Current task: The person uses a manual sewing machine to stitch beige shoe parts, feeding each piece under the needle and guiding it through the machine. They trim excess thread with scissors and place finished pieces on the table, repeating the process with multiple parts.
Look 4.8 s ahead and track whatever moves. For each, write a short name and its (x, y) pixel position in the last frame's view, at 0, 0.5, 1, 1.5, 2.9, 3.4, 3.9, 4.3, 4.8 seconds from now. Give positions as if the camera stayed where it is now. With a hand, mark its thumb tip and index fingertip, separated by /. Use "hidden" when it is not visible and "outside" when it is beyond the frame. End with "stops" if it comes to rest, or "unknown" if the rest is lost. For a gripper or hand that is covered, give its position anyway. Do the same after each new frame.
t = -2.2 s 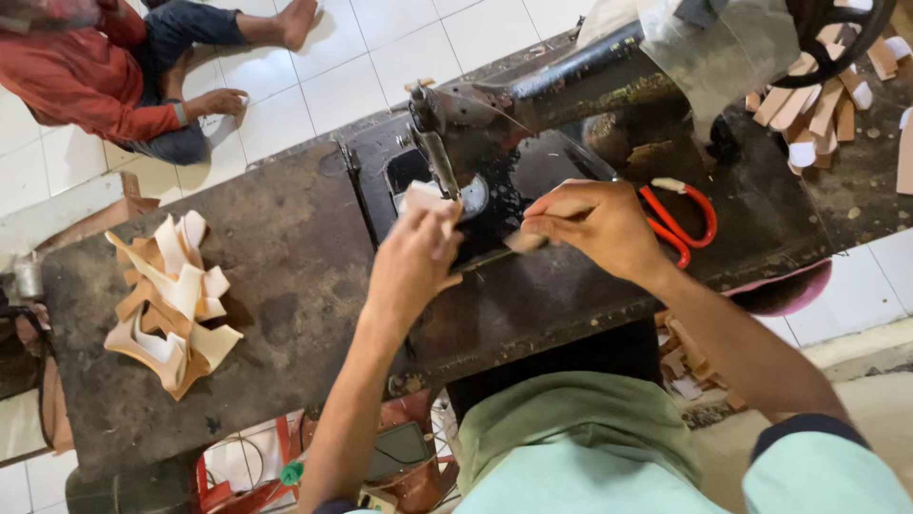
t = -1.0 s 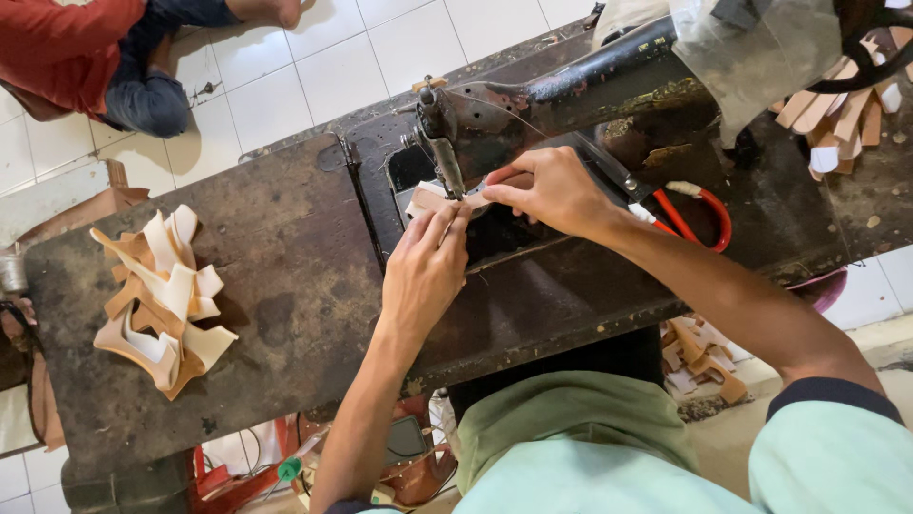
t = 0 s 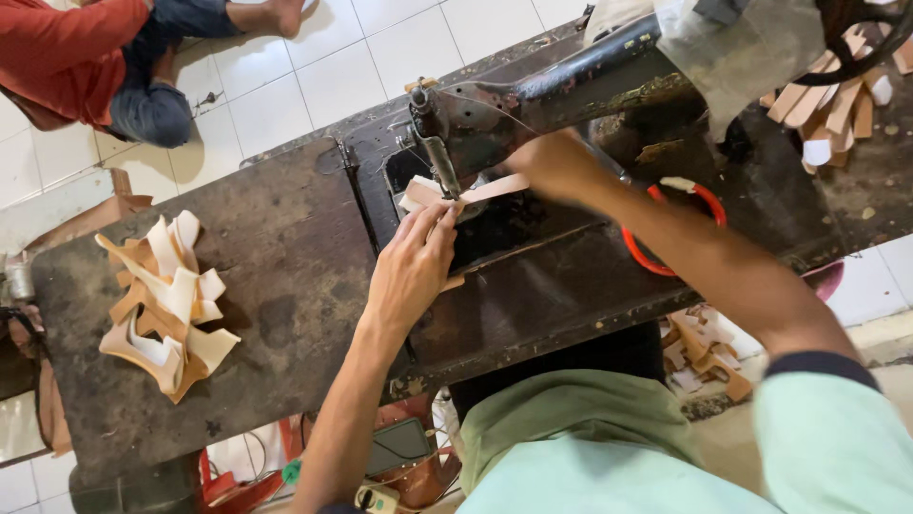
beige branched shoe upper: (427, 198) (426, 196) (427, 196) (426, 195) (496, 225) (497, 227) (494, 222) (493, 215) (496, 207)
left hand: (451, 236)/(452, 205) (447, 234)/(451, 206) (452, 223)/(448, 210) (453, 224)/(451, 210) (457, 231)/(454, 213) (456, 233)/(455, 216) (456, 228)/(454, 213) (455, 220)/(453, 203) (457, 219)/(452, 206)
right hand: (484, 159)/(470, 149) (496, 200)/(486, 185) (498, 191)/(482, 184) (495, 187)/(488, 178) outside/(826, 4) (459, 114)/(439, 103) (499, 155)/(500, 157) (488, 164)/(482, 159) (488, 165)/(482, 160)

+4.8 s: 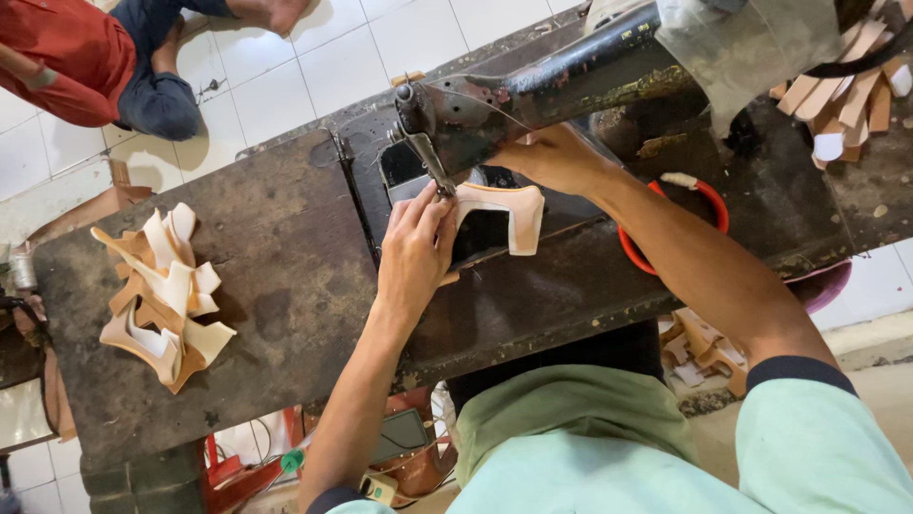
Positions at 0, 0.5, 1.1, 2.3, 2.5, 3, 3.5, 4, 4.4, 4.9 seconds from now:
beige branched shoe upper: (492, 201) (461, 199) (453, 199) (401, 176) (397, 164) (394, 156) (382, 127) (377, 109) (364, 121) (371, 157)
long narrow tan strap: hidden hidden hidden (472, 243) (464, 238) (458, 229) (452, 208) (439, 184) (428, 184) (417, 179)
left hand: (452, 213)/(447, 201) (461, 220)/(454, 206) (430, 203)/(429, 191) (452, 218)/(432, 191) (450, 219)/(432, 182) (456, 231)/(433, 183) (452, 223)/(432, 179) (447, 208)/(438, 173) (446, 202)/(439, 178) (444, 206)/(433, 185)
right hand: (484, 158)/(479, 152) (472, 161)/(453, 76) (488, 159)/(486, 164) (490, 164)/(501, 175) (483, 202)/(477, 189) (490, 223)/(469, 204) (487, 222)/(467, 204) (478, 174)/(476, 167) (483, 151)/(482, 150) (484, 158)/(484, 165)

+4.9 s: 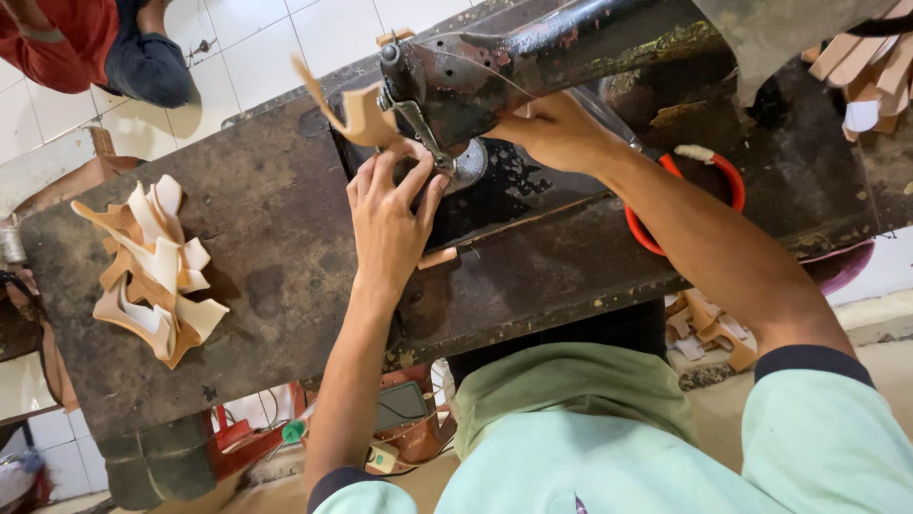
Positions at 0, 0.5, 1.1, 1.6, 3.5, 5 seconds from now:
beige branched shoe upper: (362, 126) (365, 236) (490, 270) (508, 250) (480, 181) (472, 183)
long narrow tan strap: (412, 150) (422, 185) (450, 184) (458, 193) hidden (410, 129)
left hand: (441, 180)/(429, 157) (444, 201)/(428, 172) (470, 211)/(452, 181) (469, 227)/(455, 182) (438, 187)/(412, 181) (435, 199)/(421, 210)
right hand: (484, 127)/(485, 135) (483, 129)/(480, 136) (478, 129)/(469, 124) (486, 187)/(470, 173) (732, 21)/(729, 23) outside

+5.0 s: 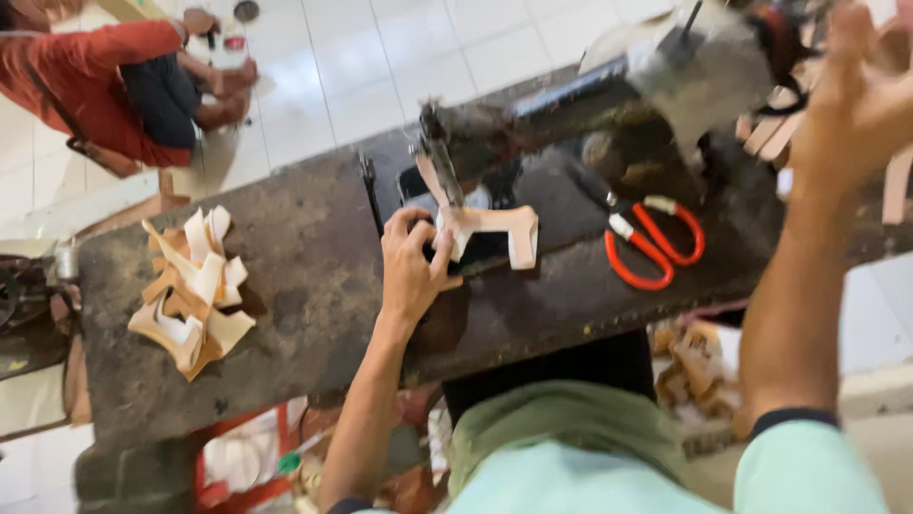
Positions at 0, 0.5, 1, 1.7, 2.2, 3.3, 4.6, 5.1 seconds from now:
beige branched shoe upper: (478, 223) (457, 268) (435, 266) (421, 224) (406, 224) (406, 221) (409, 181) (401, 194)
long narrow tan strap: (429, 177) (405, 221) (379, 221) (380, 185) (369, 182) (372, 180) (412, 130) (393, 142)
small white-tipped tab: hidden hidden hidden hidden (496, 215) (470, 210) (454, 216) (454, 218)
left hand: (447, 234)/(434, 243) (421, 280)/(415, 289) (398, 277)/(396, 286) (409, 230)/(391, 223) (467, 243)/(455, 229) (465, 247)/(462, 211) (444, 233)/(451, 214) (448, 231)/(447, 216)

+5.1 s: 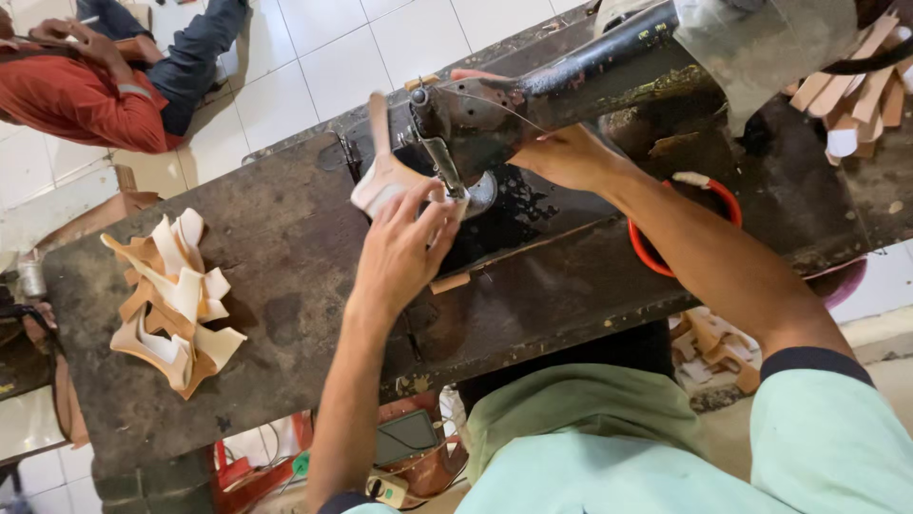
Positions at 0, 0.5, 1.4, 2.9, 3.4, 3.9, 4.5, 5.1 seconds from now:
beige branched shoe upper: (394, 186) (442, 228) (513, 221) (411, 215) (439, 229) (410, 205) (387, 170) (389, 169)
long narrow tan strap: (379, 124) (355, 236) (517, 290) (349, 173) (359, 244) (348, 165) (349, 135) (346, 132)
left hand: (450, 223)/(448, 206) (440, 229)/(453, 201) (470, 232)/(439, 208) (455, 231)/(447, 221) (491, 224)/(465, 210) (462, 224)/(438, 197) (450, 204)/(428, 145) (279, 294)/(255, 295)
right hand: (484, 153)/(459, 100) (498, 155)/(489, 157) (494, 158)/(481, 161) (493, 155)/(488, 163) (495, 157)/(484, 157) (499, 167)/(512, 184) unknown

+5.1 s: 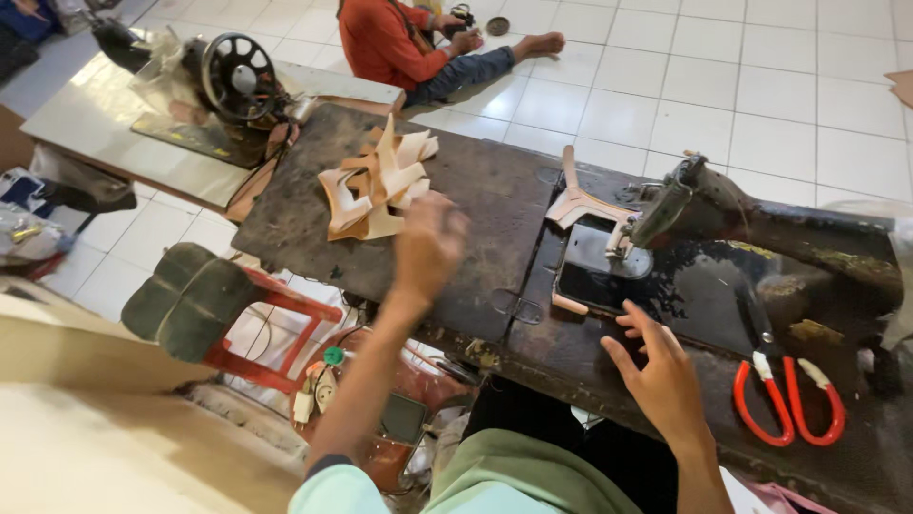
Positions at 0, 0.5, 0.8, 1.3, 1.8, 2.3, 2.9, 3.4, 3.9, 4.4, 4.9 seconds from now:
beige branched shoe upper: (392, 171) (373, 163) (426, 175) (657, 329) (652, 363) (645, 386) (630, 392) (627, 374) (636, 373) (631, 351) (634, 319)
left hand: (461, 219)/(449, 207) (379, 161)/(365, 166) (411, 221)/(413, 228) (624, 356)/(615, 333) (627, 388)/(627, 375) (621, 397)/(620, 383) (623, 377)/(617, 363) (614, 367)/(611, 329) (619, 379)/(618, 369) (609, 328)/(615, 315) (599, 308)/(614, 295)
right hand: (606, 340)/(626, 302) (609, 344)/(621, 318) (603, 343)/(608, 316) (635, 353)/(638, 357) (647, 380)/(643, 377) (632, 391)/(635, 385) (620, 392)/(625, 378) (655, 374)/(649, 370) (669, 359)/(666, 357) (645, 325)/(667, 323) (631, 294)/(645, 273)

